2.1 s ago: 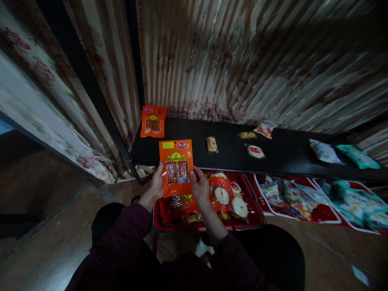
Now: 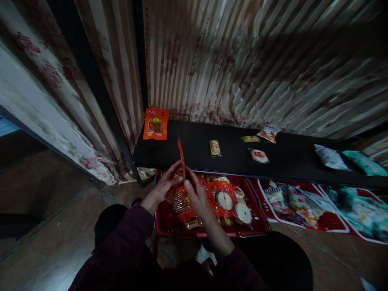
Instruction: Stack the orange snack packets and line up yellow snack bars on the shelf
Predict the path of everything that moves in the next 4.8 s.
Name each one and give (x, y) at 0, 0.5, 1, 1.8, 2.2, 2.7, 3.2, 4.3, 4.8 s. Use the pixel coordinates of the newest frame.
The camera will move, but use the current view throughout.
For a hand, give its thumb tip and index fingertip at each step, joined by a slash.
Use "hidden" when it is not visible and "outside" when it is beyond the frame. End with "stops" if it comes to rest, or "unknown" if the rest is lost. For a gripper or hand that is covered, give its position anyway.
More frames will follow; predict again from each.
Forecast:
orange snack packet: (182, 164) (190, 163) (188, 164) (178, 158) (174, 149) (167, 137) (163, 128) (158, 123) (157, 124)
left hand: (182, 179)/(182, 163) (187, 179)/(185, 162) (179, 172)/(177, 160) (166, 164)/(167, 155) (162, 155)/(163, 147) (157, 143)/(158, 134) (154, 138)/(154, 130) stops
right hand: (186, 181)/(184, 167) (192, 187)/(188, 180) (197, 175)/(189, 171) (188, 166)/(184, 165) (181, 159)/(180, 159) (174, 145)/(173, 146) (170, 136)/(170, 135) (167, 131)/(164, 131) (166, 132)/(164, 131)

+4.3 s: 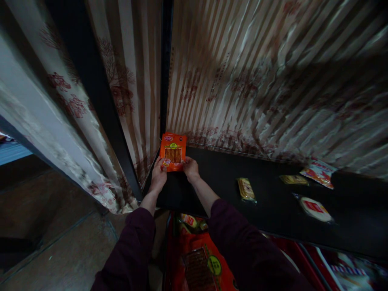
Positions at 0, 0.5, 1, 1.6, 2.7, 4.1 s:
left hand: (165, 167)/(166, 158) (165, 167)/(167, 158) (165, 168)/(167, 160) (165, 170)/(167, 162) (168, 175)/(168, 166) (196, 273)/(197, 240)
right hand: (182, 161)/(179, 160) (182, 162)/(180, 160) (181, 162)/(183, 162) (181, 163)/(184, 160) (193, 180)/(191, 171) (214, 268)/(206, 253)

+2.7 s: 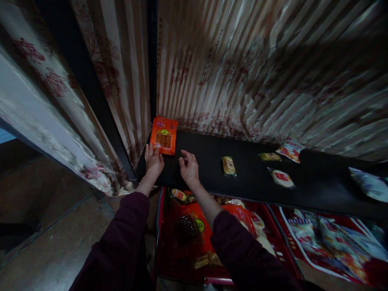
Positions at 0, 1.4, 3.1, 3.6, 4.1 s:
orange snack packet: (191, 227) (194, 230) (198, 226) (202, 229) (199, 222)
left hand: (160, 156)/(160, 148) (185, 232)/(186, 209) (193, 218)/(192, 211) (199, 223)/(198, 211) (192, 208)/(192, 201)
right hand: (182, 159)/(181, 152) (199, 227)/(193, 218) unknown

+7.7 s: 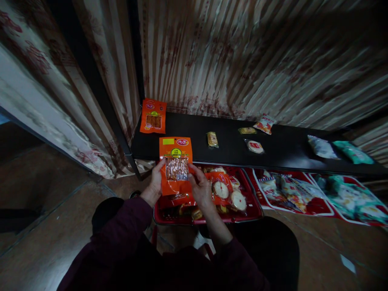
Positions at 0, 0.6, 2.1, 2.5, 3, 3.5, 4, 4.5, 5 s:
orange snack packet: (176, 166) (179, 166) (182, 165) (191, 163) (192, 163) (185, 155) (180, 143) (170, 132) (163, 124)
left hand: (168, 159)/(178, 158) (170, 160)/(180, 159) (183, 175)/(183, 159) (185, 173)/(185, 158) (184, 172)/(183, 157) (176, 163)/(175, 150) (171, 151)/(171, 140) (162, 138)/(162, 128) (156, 133)/(156, 126)
right hand: (190, 174)/(189, 165) (196, 175)/(191, 165) (177, 184)/(187, 162) (191, 179)/(187, 168) unknown

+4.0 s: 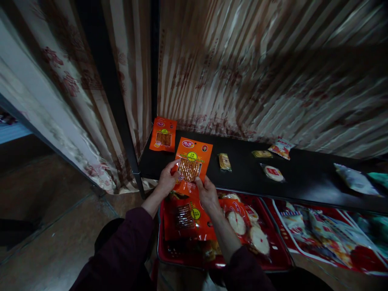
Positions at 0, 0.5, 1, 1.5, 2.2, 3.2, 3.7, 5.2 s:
orange snack packet: (190, 166) (179, 152) (173, 143) (168, 137) (164, 136) stops
left hand: (180, 173)/(181, 160) (171, 158)/(171, 148) (166, 152)/(166, 145) (161, 147)/(158, 141) (159, 149)/(158, 143) (157, 150)/(158, 144) (156, 151)/(158, 145) (182, 192)/(187, 186)
right hand: (196, 176)/(193, 174) (185, 158)/(183, 160) (180, 149)/(178, 150) (175, 142)/(173, 144) (172, 141)/(171, 143) (171, 144)/(172, 140) (171, 144)/(173, 140) (189, 194)/(182, 191)

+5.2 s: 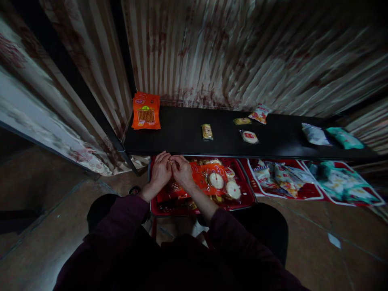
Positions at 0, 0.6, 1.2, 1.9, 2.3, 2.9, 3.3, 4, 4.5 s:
orange snack packet: (180, 184) (181, 180) (177, 183) (178, 180) (179, 179) (183, 172) (184, 174) (178, 172) (180, 159)
left hand: (168, 162)/(173, 156) (173, 183)/(173, 169) (174, 179)/(170, 173) (171, 170)/(171, 176) (173, 169)/(172, 174) (176, 167)/(175, 169) unknown
right hand: (175, 162)/(169, 160) (178, 185)/(173, 183) (187, 183)/(183, 180) (197, 180)/(196, 172) (199, 177)/(201, 169) (193, 174)/(194, 171) (193, 175)/(189, 173) (187, 171)/(186, 171) (188, 171)/(189, 168)

